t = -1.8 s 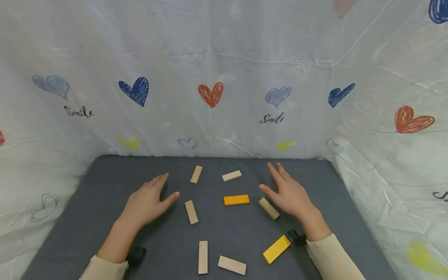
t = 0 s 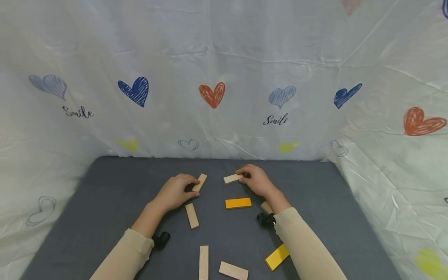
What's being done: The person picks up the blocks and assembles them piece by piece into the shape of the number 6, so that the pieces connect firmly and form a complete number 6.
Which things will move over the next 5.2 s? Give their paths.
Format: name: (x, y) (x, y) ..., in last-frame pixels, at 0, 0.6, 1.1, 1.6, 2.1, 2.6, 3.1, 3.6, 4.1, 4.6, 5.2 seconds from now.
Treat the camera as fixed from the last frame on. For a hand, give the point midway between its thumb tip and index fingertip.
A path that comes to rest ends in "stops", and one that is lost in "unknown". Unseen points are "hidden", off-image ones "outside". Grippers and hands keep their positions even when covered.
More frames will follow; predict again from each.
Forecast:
plain wooden block: (200, 183) (203, 189) (207, 191) stops
left hand: (198, 188) (201, 196) (204, 197) stops
right hand: (236, 177) (236, 177) (236, 178) (236, 178) (231, 179) (229, 179) (228, 180) (228, 180) (229, 180) (216, 205) (237, 202)

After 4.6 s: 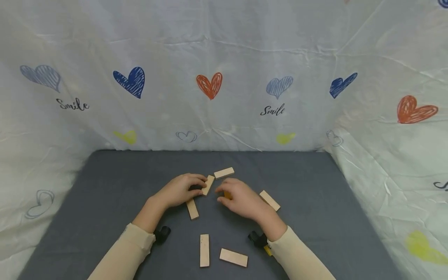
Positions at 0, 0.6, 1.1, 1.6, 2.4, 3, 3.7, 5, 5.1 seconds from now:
right hand: (215, 196) (235, 193) (231, 192) (223, 192) (220, 193) (221, 192) (237, 188) (265, 203) (263, 202)

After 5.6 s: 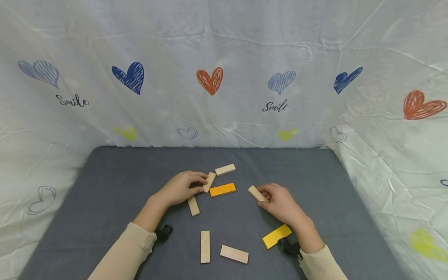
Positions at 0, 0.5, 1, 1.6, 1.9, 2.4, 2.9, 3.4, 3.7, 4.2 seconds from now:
plain wooden block: (258, 196) (249, 197) stops
right hand: (256, 198) (247, 200) (244, 199) (244, 198) (246, 197) (254, 201) (268, 210) (275, 226) (275, 231) (272, 233)

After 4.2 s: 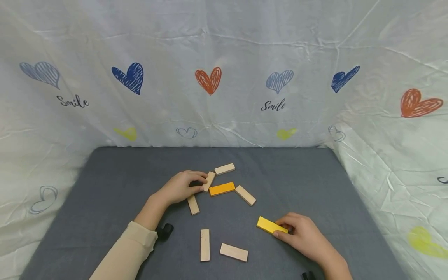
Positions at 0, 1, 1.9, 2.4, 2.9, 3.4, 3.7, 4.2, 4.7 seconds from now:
yellow block: (272, 227) (265, 218) (260, 219) stops
right hand: (271, 231) (263, 221) (258, 220) (260, 219) (259, 220) (260, 219) (251, 238) (239, 256) (238, 257)

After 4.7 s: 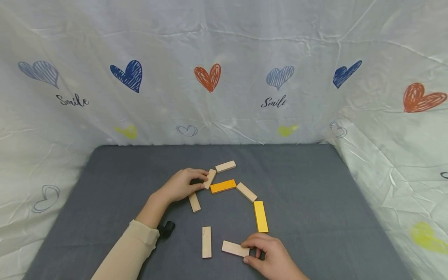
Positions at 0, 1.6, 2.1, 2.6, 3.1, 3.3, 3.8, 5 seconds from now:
plain wooden block: (236, 249) (246, 243) stops
right hand: (240, 255) (251, 245) (251, 244) (250, 243) (230, 237) (219, 235) (206, 237) (203, 242)

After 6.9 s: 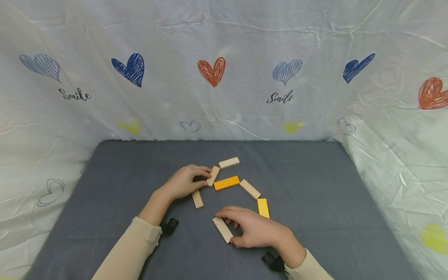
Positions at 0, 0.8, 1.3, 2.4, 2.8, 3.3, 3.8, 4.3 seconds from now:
plain wooden block: (197, 199) (197, 199) (197, 199) (205, 200) (206, 199) (208, 202) stops
right hand: (220, 228) (215, 220) (202, 211) (204, 205) (203, 202) (205, 204) stops

